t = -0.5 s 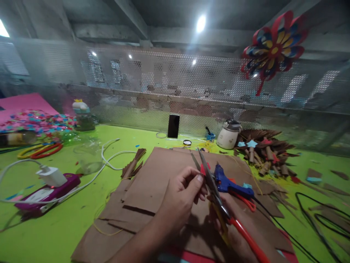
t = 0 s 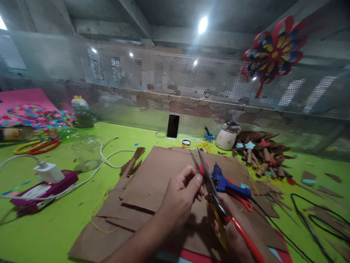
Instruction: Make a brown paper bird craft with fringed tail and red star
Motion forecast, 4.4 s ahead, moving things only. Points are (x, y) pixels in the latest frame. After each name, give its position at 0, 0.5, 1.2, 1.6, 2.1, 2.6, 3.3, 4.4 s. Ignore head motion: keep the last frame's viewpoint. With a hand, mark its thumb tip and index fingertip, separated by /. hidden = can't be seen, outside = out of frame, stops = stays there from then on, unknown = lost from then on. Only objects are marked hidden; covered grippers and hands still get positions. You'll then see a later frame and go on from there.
red paper star: (203, 169) (203, 170) (203, 172) (203, 173) (201, 175) (202, 173) (180, 157) (209, 182)
large scissors with red and yellow handles: (222, 210) (223, 210) (225, 212) (226, 213) (227, 213) (229, 198) (233, 236) (309, 255)
left hand: (204, 175)/(203, 186) (205, 175)/(204, 187) (206, 176)/(203, 187) (206, 176)/(203, 186) (204, 177)/(201, 188) (205, 177)/(203, 187) (185, 161)/(186, 168) (212, 185)/(212, 196)

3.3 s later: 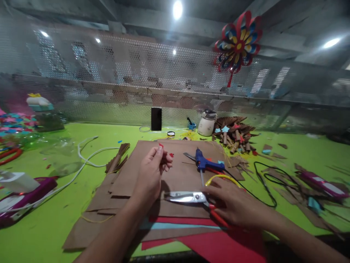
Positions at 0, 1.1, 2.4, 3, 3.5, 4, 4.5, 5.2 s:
red paper star: (161, 146) (187, 163) (192, 169) (188, 166) (187, 166) (187, 167) (189, 170) (189, 169)
large scissors with red and yellow handles: (208, 199) (255, 200) stops
left hand: (165, 149)/(167, 155) (190, 164)/(191, 174) (190, 175)/(193, 179) (191, 167)/(193, 176) (189, 164)/(190, 172) (188, 164)/(186, 170) (191, 165)/(188, 172) (195, 171)/(192, 177)
right hand: (216, 204)/(204, 195) (197, 165)/(191, 163) (193, 170)/(189, 168) (197, 171)/(192, 169) (200, 173)/(193, 167) (194, 171)/(187, 172) (194, 173)/(190, 174) (194, 173)/(195, 178)

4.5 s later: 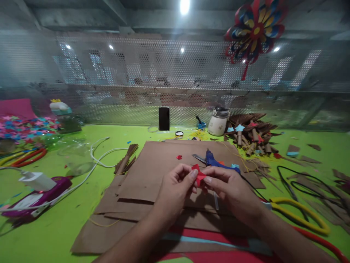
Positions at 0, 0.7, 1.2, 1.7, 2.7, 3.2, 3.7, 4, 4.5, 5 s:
red paper star: (199, 176) (199, 174) (200, 177) (197, 177) (196, 181) (195, 190) (194, 192) stops
brown paper bird with fringed tail: (126, 159) (126, 159) (126, 159) (126, 159) (126, 159) (126, 159) (126, 159) (126, 159) (127, 160) (99, 135)
left hand: (200, 171)/(197, 178) (204, 177)/(202, 184) (198, 173)/(202, 180) (196, 174)/(193, 179) (158, 150)/(159, 153) (100, 188)/(100, 193) unknown
right hand: (204, 179)/(199, 181) (203, 179)/(205, 185) (204, 174)/(204, 177) (207, 167)/(203, 179) (200, 179)/(203, 183) (196, 187)/(199, 191) (194, 189)/(198, 194) stops

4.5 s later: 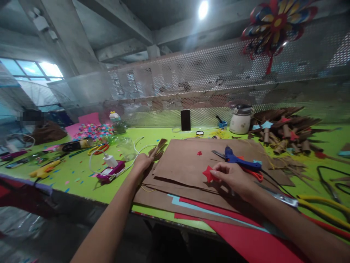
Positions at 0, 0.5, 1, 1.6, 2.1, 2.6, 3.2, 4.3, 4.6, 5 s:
red paper star: (209, 174) (208, 174) (218, 157) (219, 151) (208, 157) (205, 164) (196, 154) (199, 158) stops
blue hot glue gun: (235, 160) (235, 160) (235, 160) (235, 160) (235, 160) (235, 160) hidden (228, 153) stops
brown paper bird with fringed tail: (157, 151) (141, 131) (178, 114) (203, 140) (206, 144) (203, 146) (190, 135) (195, 137) stops
left hand: (152, 156)/(150, 155) (144, 141)/(143, 140) (181, 133)/(181, 130) (209, 155)/(206, 150) (210, 167)/(205, 154) (210, 162)/(199, 153) (198, 150)/(193, 144) (198, 151)/(194, 146) stops
right hand: (209, 172)/(212, 176) (208, 171)/(212, 177) (223, 154)/(222, 160) (224, 149)/(222, 152) (213, 156)/(213, 160) (208, 162)/(210, 169) unknown

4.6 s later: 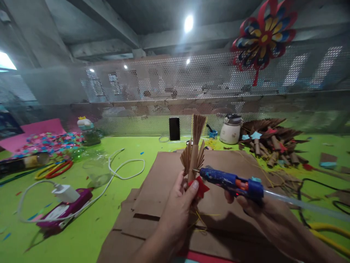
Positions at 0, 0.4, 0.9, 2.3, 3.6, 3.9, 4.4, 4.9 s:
red paper star: (201, 188) (202, 189) (201, 189) (203, 190) (197, 182) (194, 182) (203, 189) (204, 186)
blue hot glue gun: (234, 183) (235, 182) (236, 181) (237, 181) (241, 166) (233, 181) (243, 185) (243, 185)
brown paper bird with fringed tail: (194, 156) (194, 157) (193, 156) (195, 158) (189, 154) (186, 154) (196, 160) (196, 162)
left hand: (201, 180)/(191, 167) (201, 181)/(191, 169) (201, 180)/(193, 169) (201, 183)/(192, 170) (198, 179)/(191, 172) (194, 177)/(190, 172) (203, 183)/(200, 175) (191, 178)/(200, 183)
right hand: (234, 197)/(226, 196) (235, 198)/(233, 204) (238, 196)/(233, 202) (236, 194)/(236, 205) (246, 175)/(237, 161) (242, 186)/(235, 178) (205, 193)/(202, 195) (208, 187)/(208, 195)

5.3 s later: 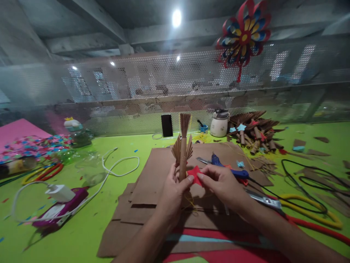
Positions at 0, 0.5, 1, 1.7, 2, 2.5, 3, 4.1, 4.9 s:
red paper star: (195, 176) (202, 180) (197, 180) (196, 174) (195, 177) (196, 167) stops
brown paper bird with fringed tail: (183, 150) (187, 150) (190, 152) (183, 149) (185, 155) (197, 154) stops
left hand: (195, 175)/(188, 162) (200, 177)/(193, 160) (192, 177)/(189, 165) (192, 172)/(188, 163) (185, 171)/(188, 170) (193, 179)/(199, 175) (195, 173)/(200, 177) (195, 173)/(197, 178) (197, 175)/(197, 179)
right hand: (197, 175)/(198, 182) (203, 184)/(194, 172) (202, 179)/(203, 182) (201, 179)/(201, 180) (201, 182)/(199, 184) (202, 170)/(202, 174) (201, 168)/(203, 174) (206, 164)/(212, 166) (201, 166)/(211, 144)

